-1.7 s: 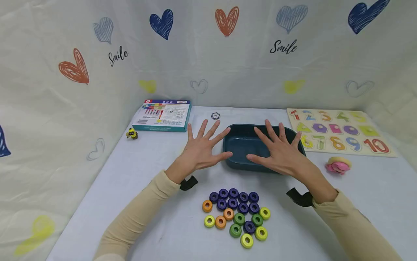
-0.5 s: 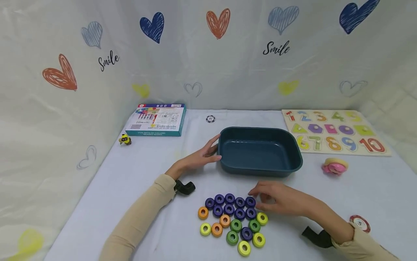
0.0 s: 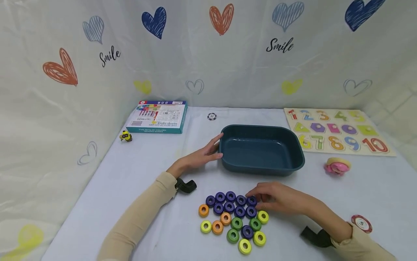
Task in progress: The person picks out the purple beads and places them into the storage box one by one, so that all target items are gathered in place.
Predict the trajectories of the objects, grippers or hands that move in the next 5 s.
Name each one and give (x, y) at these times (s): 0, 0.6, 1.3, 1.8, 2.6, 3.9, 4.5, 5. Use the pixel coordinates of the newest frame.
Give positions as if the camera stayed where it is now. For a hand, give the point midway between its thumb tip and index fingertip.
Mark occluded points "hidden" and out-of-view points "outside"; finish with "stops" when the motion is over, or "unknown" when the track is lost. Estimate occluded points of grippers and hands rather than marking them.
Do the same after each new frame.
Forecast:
purple ring bead: (251, 202) (272, 204) (253, 137) (233, 141) (228, 141) stops
purple ring bead: (251, 212) (251, 212) (251, 212) (251, 212) (251, 212) (261, 197) (267, 189) (262, 143)
right hand: (256, 204) (278, 206) (257, 140) (238, 143) (240, 140) (262, 200) (272, 191) (265, 145)

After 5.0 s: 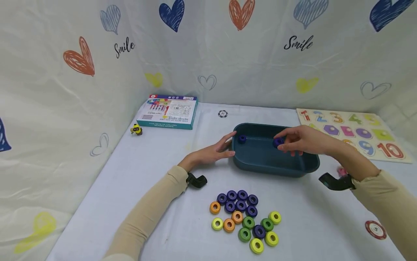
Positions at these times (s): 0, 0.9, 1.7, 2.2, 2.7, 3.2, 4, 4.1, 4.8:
purple ring bead: (278, 143) (253, 140) stops
purple ring bead: (252, 200) (252, 200) (252, 200) (252, 199) (258, 199) (266, 200) (271, 153) (271, 142) (264, 138)
right hand: (282, 145) (258, 141) (262, 154) (258, 199) (264, 203) (271, 203) (276, 155) (276, 145) (269, 139)

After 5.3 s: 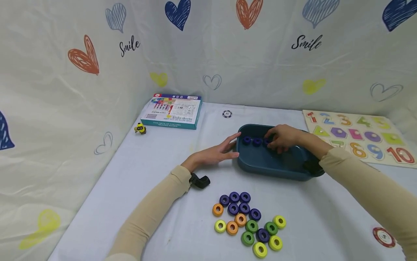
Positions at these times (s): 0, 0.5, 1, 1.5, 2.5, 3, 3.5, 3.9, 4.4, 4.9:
purple ring bead: (263, 236) (263, 236) (263, 236) (262, 233) (272, 199) (280, 152) (281, 137) (281, 134) (281, 143) (283, 145)
right hand: (273, 142) (274, 141) (268, 185) (269, 237) (278, 203) (285, 154) (287, 137) (286, 135) (287, 143) (289, 141)

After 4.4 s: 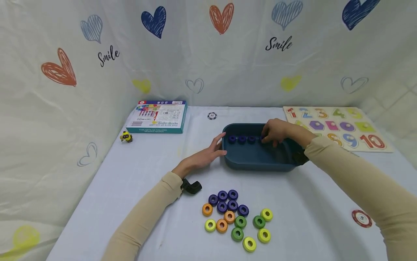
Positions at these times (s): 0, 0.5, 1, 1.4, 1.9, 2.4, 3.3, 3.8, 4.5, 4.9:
purple ring bead: (243, 210) (243, 210) (243, 210) (243, 209) (245, 210) (252, 167) (232, 143) stops
purple ring bead: (233, 195) (233, 195) (233, 195) (233, 195) (233, 195) (233, 195) (233, 195) (233, 195) (233, 194) (243, 196)
right hand: (268, 139) (270, 137) (255, 165) (249, 212) (250, 214) (256, 170) (238, 146) (240, 143) (238, 197) (248, 200)

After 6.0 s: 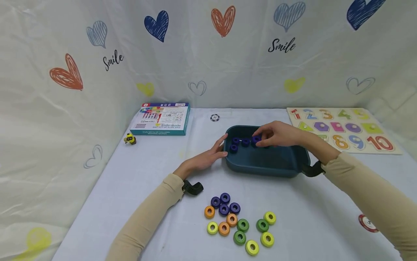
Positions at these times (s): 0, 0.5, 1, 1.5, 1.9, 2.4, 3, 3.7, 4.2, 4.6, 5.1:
purple ring bead: (256, 139) (247, 146) (246, 150) stops
purple ring bead: (235, 208) (235, 208) (235, 208) (235, 208) (238, 209) (250, 202) (265, 149) (259, 143) (257, 148) stops
right hand: (261, 142) (252, 150) (255, 144) (244, 183) (242, 213) (254, 206) (270, 151) (264, 146) (263, 150) (263, 144) (240, 180)

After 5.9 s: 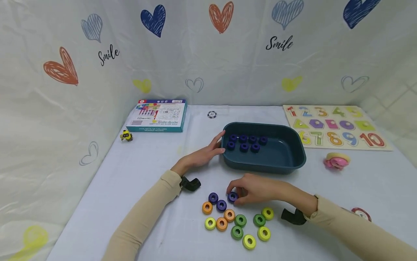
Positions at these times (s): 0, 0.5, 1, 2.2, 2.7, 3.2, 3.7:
purple ring bead: (233, 196) (247, 172) (260, 130) (271, 147) stops
purple ring bead: (221, 206) (221, 206) (221, 206) (221, 206) (221, 206) (224, 202) (235, 198)
right hand: (237, 201) (252, 174) (263, 133) (276, 145) (238, 177) (229, 205) (239, 201)

